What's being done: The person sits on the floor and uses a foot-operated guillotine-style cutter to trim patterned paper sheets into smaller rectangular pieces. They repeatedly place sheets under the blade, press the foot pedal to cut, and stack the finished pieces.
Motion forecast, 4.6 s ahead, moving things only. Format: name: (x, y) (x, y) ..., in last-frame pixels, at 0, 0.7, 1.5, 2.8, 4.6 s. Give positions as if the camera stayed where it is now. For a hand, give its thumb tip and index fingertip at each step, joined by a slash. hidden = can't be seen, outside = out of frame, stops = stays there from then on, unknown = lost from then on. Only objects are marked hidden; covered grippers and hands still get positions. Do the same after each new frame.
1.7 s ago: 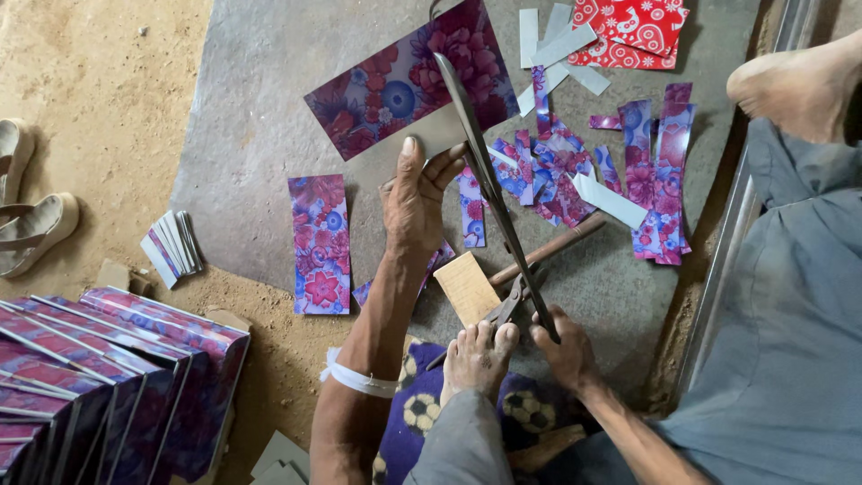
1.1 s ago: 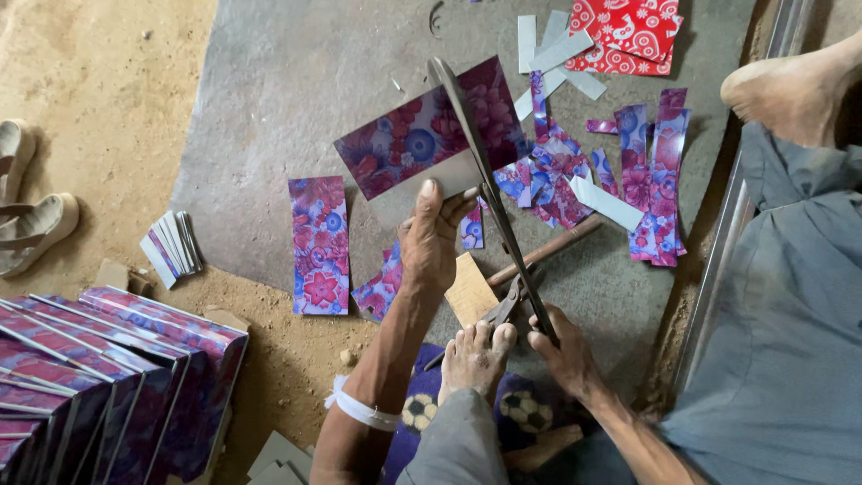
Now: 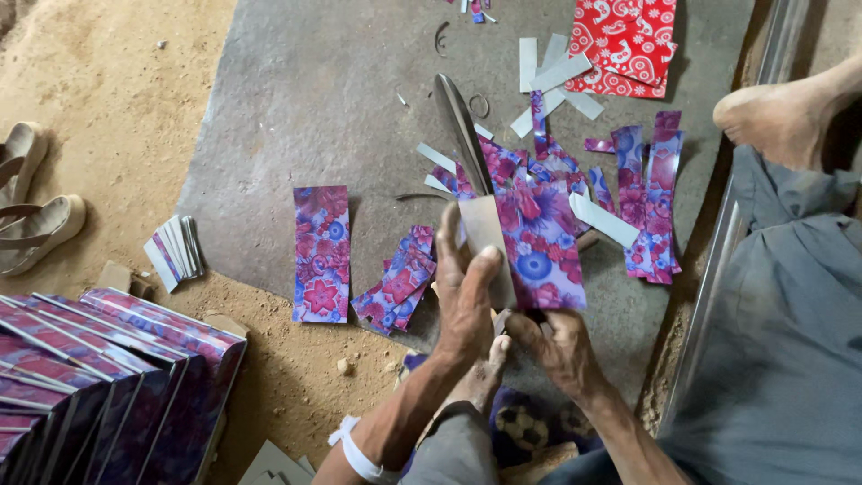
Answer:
large metal shears: (481, 186) (505, 205) (476, 216) (456, 232) (488, 207)
grey rectangular template: (486, 249) (449, 86) (408, 113) (360, 272) hidden
purple floral sheet: (539, 245) (502, 69) (460, 97) (464, 173) hidden
left hand: (489, 254)/(455, 206) (453, 97)/(403, 55) (413, 122)/(359, 77) (374, 290)/(349, 270) unknown
right hand: (515, 320)/(517, 299) (562, 356)/(563, 315) (516, 341)/(519, 334) (461, 216)/(486, 167) (520, 343)/(529, 323)

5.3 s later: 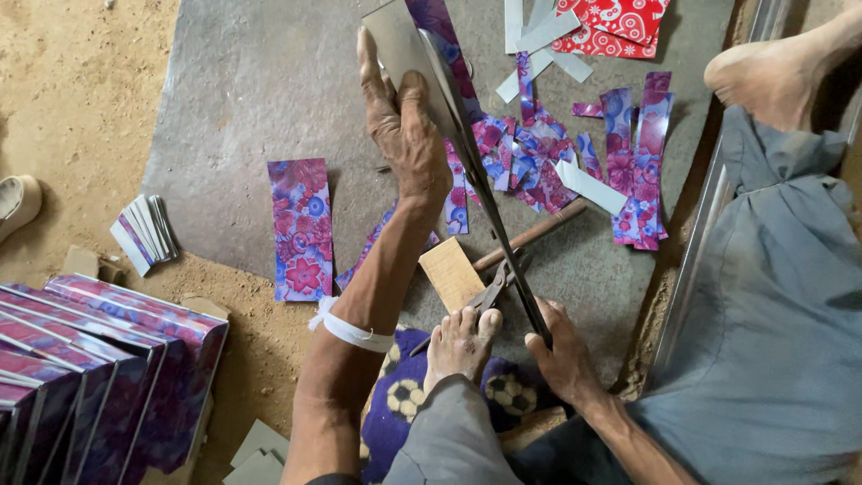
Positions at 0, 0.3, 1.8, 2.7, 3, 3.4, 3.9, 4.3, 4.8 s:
grey rectangular template: (407, 61) (414, 67) (384, 252) (298, 274) (279, 266) (218, 248) (371, 269) (524, 298) (461, 207)
purple floral sheet: (444, 47) (452, 58) (403, 259) hidden hidden hidden hidden hidden hidden
long purple floral sheet: (302, 229) (302, 229) (302, 229) (302, 229) (294, 227) (257, 227) outside (544, 416) (573, 235)
left hand: (412, 77)/(364, 36) (417, 81)/(367, 41) (398, 264)/(366, 240) (320, 278)/(280, 274) (298, 275)/(273, 268) (238, 256)/(219, 227) (348, 298)/(360, 216) (503, 310)/(539, 223) (446, 201)/(445, 202)
right hand: (531, 333)/(535, 295) (510, 304)/(516, 302) (558, 313)/(565, 300) (537, 129)/(553, 111) (582, 237)/(587, 223) (559, 283)/(563, 251) (499, 296)/(531, 215) (517, 270)/(531, 214) (567, 217)/(578, 184)

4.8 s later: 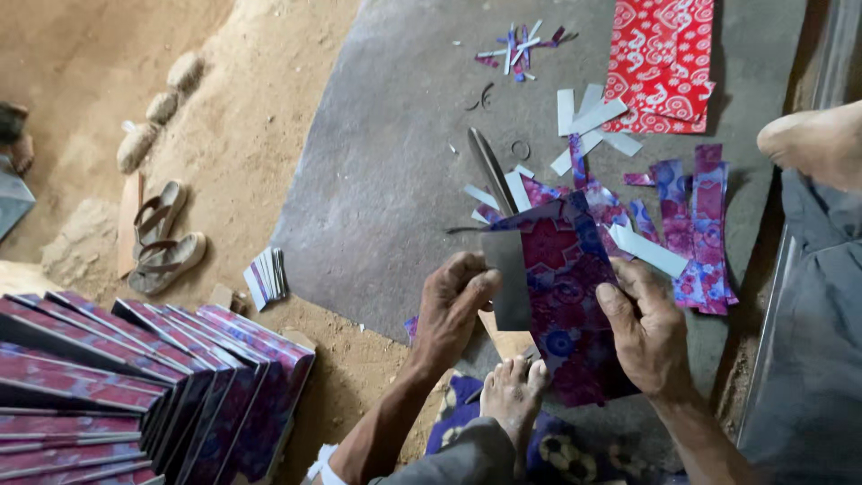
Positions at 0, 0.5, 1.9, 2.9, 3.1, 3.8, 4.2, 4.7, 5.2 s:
large metal shears: (505, 199) (505, 199) (505, 199) (541, 242) (539, 240) (540, 242) (540, 244) (525, 207) (525, 207)
grey rectangular template: (505, 276) (500, 256) (511, 247) (458, 200) (460, 202) (462, 200) (477, 238) (499, 291) (536, 266)
long purple floral sheet: (572, 299) (542, 254) (568, 242) (497, 141) (499, 145) (498, 145) (515, 177) (519, 247) (584, 263)
left hand: (491, 271)/(492, 271) (486, 261)/(488, 255) (516, 252)/(521, 241) (468, 199)/(479, 188) (469, 201)/(481, 191) (468, 199)/(486, 189) (485, 235)/(503, 230) (505, 298)/(521, 298) (530, 268)/(503, 224)
right hand: (607, 290)/(618, 260) (551, 281)/(572, 244) (542, 316)/(555, 291) (597, 386)/(599, 351) (590, 387)/(595, 351) (580, 362)/(584, 360) (587, 376)/(588, 362) (596, 373)/(603, 359) (570, 341)/(570, 323)

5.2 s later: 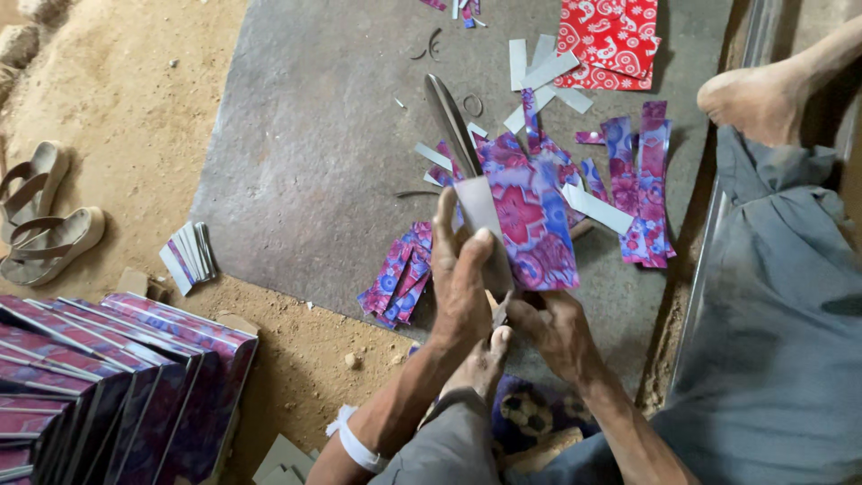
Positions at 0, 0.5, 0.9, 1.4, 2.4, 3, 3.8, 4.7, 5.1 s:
large metal shears: (470, 168) (487, 202) (488, 206) (486, 205) (485, 197) (485, 197) (485, 197) (495, 203) (488, 203)
grey rectangular template: (483, 232) (393, 32) (420, 103) (424, 112) (415, 204) (401, 280) (521, 241) (401, 40) (415, 96)
long purple floral sheet: (531, 226) (442, 29) (473, 96) (478, 108) (487, 160) (477, 176) (577, 234) (416, 33) (438, 88)
left hand: (479, 234)/(449, 187) (377, 20)/outside (423, 112)/(374, 78) (426, 116)/(377, 86) (436, 221)/(400, 198) (413, 294)/(393, 287) (545, 247)/(518, 202) (373, 18)/outside (414, 107)/(367, 73)
right hand: (517, 305)/(517, 287) (538, 338)/(540, 306) (543, 355)/(541, 312) (522, 321)/(529, 323) (535, 313)/(539, 300) (470, 177)/(462, 126) (573, 295)/(594, 237) (529, 326)/(539, 307) (545, 349)/(545, 315)

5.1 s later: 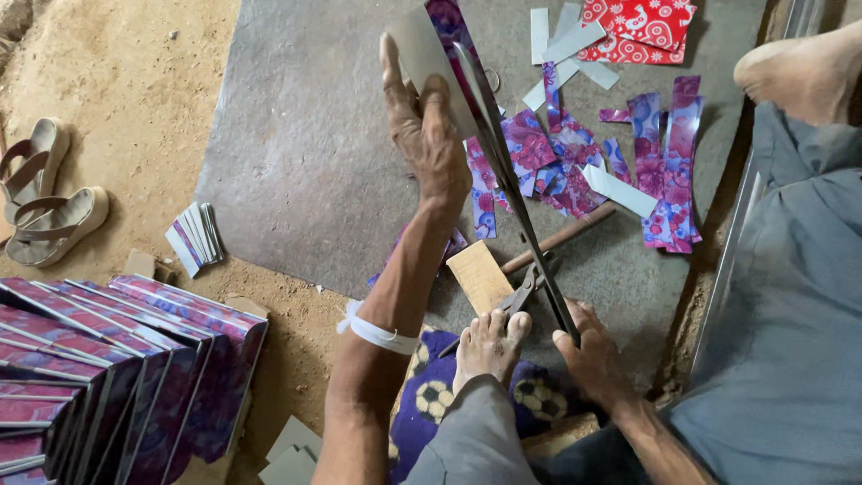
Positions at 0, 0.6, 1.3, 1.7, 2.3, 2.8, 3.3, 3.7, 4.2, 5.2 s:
grey rectangular template: (434, 67) (448, 87) (466, 132) (414, 199) (393, 263) (528, 223) (543, 231) (530, 235) outside (441, 82)
long purple floral sheet: (465, 57) (490, 83) (500, 115) (448, 226) hidden hidden hidden hidden hidden hidden
square purple floral piece: (527, 140) (527, 140) (527, 140) (527, 140) (505, 157) (632, 194) (600, 244) (580, 242) outside (503, 77)
left hand: (433, 79)/(382, 41) (444, 93)/(396, 59) (468, 141)/(423, 103) (437, 217)/(404, 194) (413, 273)/(389, 276) (545, 240)/(524, 201) (547, 238)/(532, 185) (530, 241)/(506, 189) outside (447, 87)/(396, 51)
right hand: (563, 336)/(563, 301) (539, 309)/(543, 307) (537, 303)/(542, 303) (550, 298)/(558, 273) (524, 157)/(535, 134) (620, 263)/(626, 241) (556, 304)/(569, 277) (550, 310)/(564, 282) (542, 313)/(556, 299) (547, 320)/(547, 307)

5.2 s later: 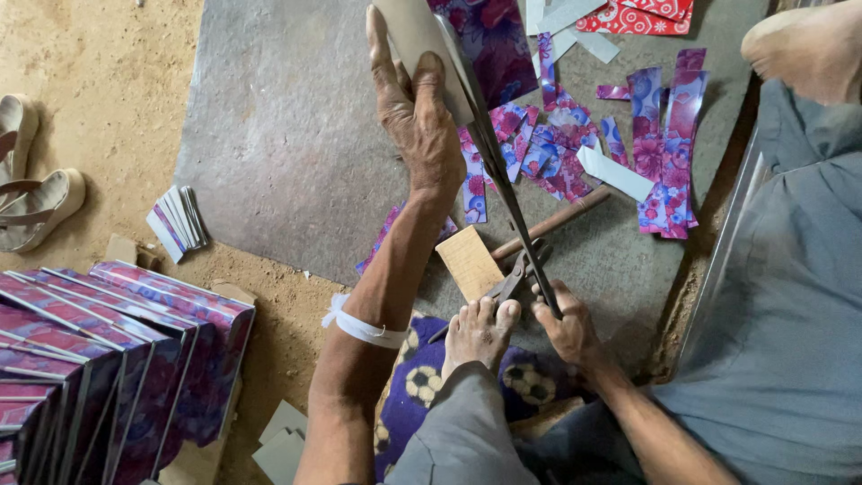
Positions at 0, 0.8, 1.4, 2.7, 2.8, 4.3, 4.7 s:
grey rectangular template: (424, 57) (450, 110) (400, 238) (479, 241) (490, 237) (409, 32) (431, 58)
square purple floral piece: (490, 51) (500, 81) (504, 114) (504, 114) (504, 114) hidden hidden
purple floral strip: hidden hidden hidden (599, 156) (613, 154) (448, 18) (471, 53)
left hand: (430, 62)/(373, 21) (455, 117)/(402, 75) (418, 247)/(380, 225) (498, 264)/(488, 254) (511, 261)/(504, 243) (414, 42)/outside (433, 64)/(378, 24)
right hand: (538, 304)/(538, 290) (528, 293)/(536, 293) (549, 227)/(566, 196) (625, 176)/(637, 143) (637, 182)/(653, 152) (555, 322)/(557, 286) (548, 323)/(554, 284)

